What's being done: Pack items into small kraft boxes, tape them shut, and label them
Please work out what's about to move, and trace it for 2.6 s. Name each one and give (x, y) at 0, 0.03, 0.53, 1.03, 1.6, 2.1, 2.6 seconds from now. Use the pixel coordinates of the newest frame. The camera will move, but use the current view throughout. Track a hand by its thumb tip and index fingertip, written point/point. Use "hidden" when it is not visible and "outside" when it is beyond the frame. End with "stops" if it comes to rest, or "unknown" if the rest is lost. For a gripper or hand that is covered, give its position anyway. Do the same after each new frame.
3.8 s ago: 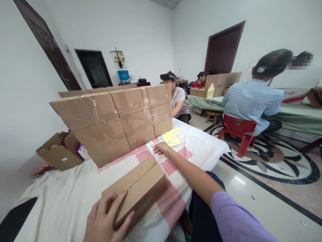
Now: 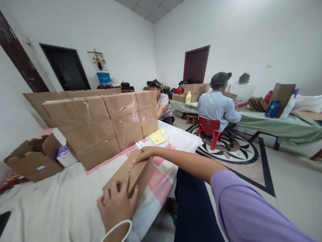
left hand: (132, 185)/(126, 177) (132, 185)/(126, 177) (129, 187)/(125, 177) (124, 191)/(125, 178) stops

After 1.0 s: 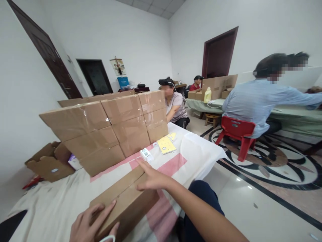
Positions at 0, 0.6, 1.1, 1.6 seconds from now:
right hand: (137, 193)/(137, 161) (133, 189)/(133, 191) (144, 207)/(132, 180) (142, 212)/(132, 185)

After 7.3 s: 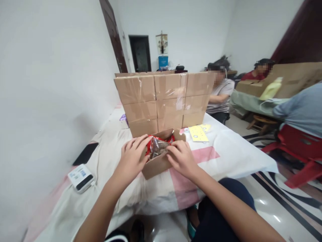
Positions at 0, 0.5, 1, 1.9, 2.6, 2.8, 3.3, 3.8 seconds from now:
small kraft box with blue-edged sticker: (161, 155) (158, 153) (159, 158) (158, 158) (161, 164) (162, 166) stops
red snack packet: (159, 146) (160, 148) (157, 153) (159, 153) (157, 158) (157, 158) (157, 158) hidden
left hand: (147, 154)/(153, 142) (151, 158)/(156, 151) (148, 160)/(154, 161) (157, 161)/(151, 165) (142, 150)/(145, 154) (143, 149)/(147, 153) (150, 149)/(151, 146) (152, 159)/(156, 155)
right hand: (169, 154)/(167, 150) (168, 156)/(168, 155) (168, 159)/(167, 160) (171, 160)/(168, 161) (171, 158)/(169, 159) (175, 152)/(174, 144) (177, 152)/(176, 152) (173, 153)/(170, 142)

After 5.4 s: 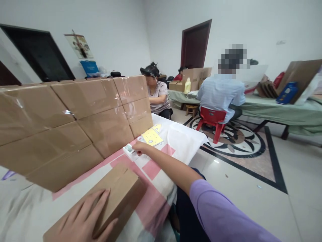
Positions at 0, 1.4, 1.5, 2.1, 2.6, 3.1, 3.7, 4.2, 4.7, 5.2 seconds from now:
small kraft box with blue-edged sticker: hidden (105, 206) (105, 206) (105, 205) (104, 208) (105, 208) (103, 211) (102, 209) (98, 210) (99, 211)
clear tape strip: hidden hidden hidden hidden hidden hidden (119, 167) (120, 169) (117, 176) (116, 179)
right hand: (133, 151)/(132, 149) (133, 154)/(135, 152) (133, 154)/(135, 152) (135, 155)/(137, 155) (135, 156)/(138, 159) (131, 160)/(133, 162) (118, 167)/(123, 171) (118, 171)/(121, 179) (116, 179)/(119, 180) (116, 184)/(128, 180)

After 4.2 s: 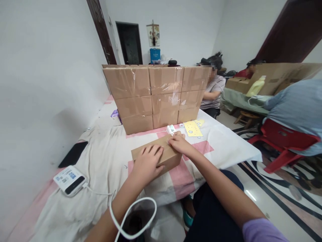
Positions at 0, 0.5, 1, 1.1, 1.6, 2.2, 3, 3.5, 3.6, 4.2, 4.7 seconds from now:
small kraft box with blue-edged sticker: (157, 156) (156, 156) (156, 156) (155, 157) (158, 155) (157, 151) (148, 150) (145, 151) (145, 150) (148, 151) (149, 156)
clear tape strip: (170, 140) (168, 143) (169, 144) (168, 144) (168, 144) (168, 144) (148, 140) (146, 143) (147, 142) (155, 143) (162, 148)
small blue-edged white label: hidden hidden hidden hidden hidden hidden (170, 155) (177, 164) (177, 164) (174, 169) (175, 157)
left hand: (163, 165)/(164, 149) (164, 165)/(163, 149) (164, 166)/(163, 151) (163, 166)/(163, 151) (161, 164)/(163, 149) (160, 163)/(164, 147) (137, 161)/(142, 140) (134, 164)/(137, 142) (134, 163)/(137, 142) (141, 165)/(145, 144) (145, 171)/(149, 148)
right hand: (169, 141)/(170, 146) (167, 145)/(170, 146) (168, 147)/(178, 149) (174, 154)/(185, 157) (184, 127)/(185, 131) (194, 131)/(194, 130) (174, 149)/(175, 146) (170, 150)/(169, 151) (174, 154)/(172, 156) (179, 170)/(176, 171) (173, 147)/(173, 147)

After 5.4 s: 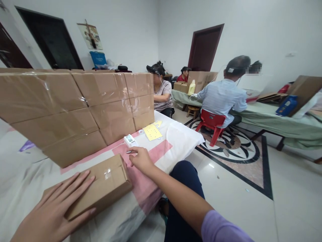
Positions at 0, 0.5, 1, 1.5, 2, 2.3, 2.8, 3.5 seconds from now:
clear tape strip: (107, 173) (107, 173) (107, 173) (107, 173) (107, 173) (107, 173) (107, 173) (101, 170)
small blue-edged white label: (129, 153) (127, 156) (125, 158) (128, 152) (127, 155) (127, 155) (125, 155) (121, 162)
left hand: (90, 210)/(91, 179) (87, 210)/(88, 177) (86, 210)/(87, 177) (84, 209)/(84, 177) (86, 210)/(85, 177) (86, 210)/(85, 177) (87, 211)/(87, 177) (82, 209)/(82, 177)
right hand: (130, 158)/(125, 153) (126, 156)/(124, 153) (122, 157)/(126, 156) (126, 153)/(127, 150) (125, 155)/(129, 154) (125, 154)/(129, 154) (121, 156)/(127, 156) (121, 163)/(124, 158)

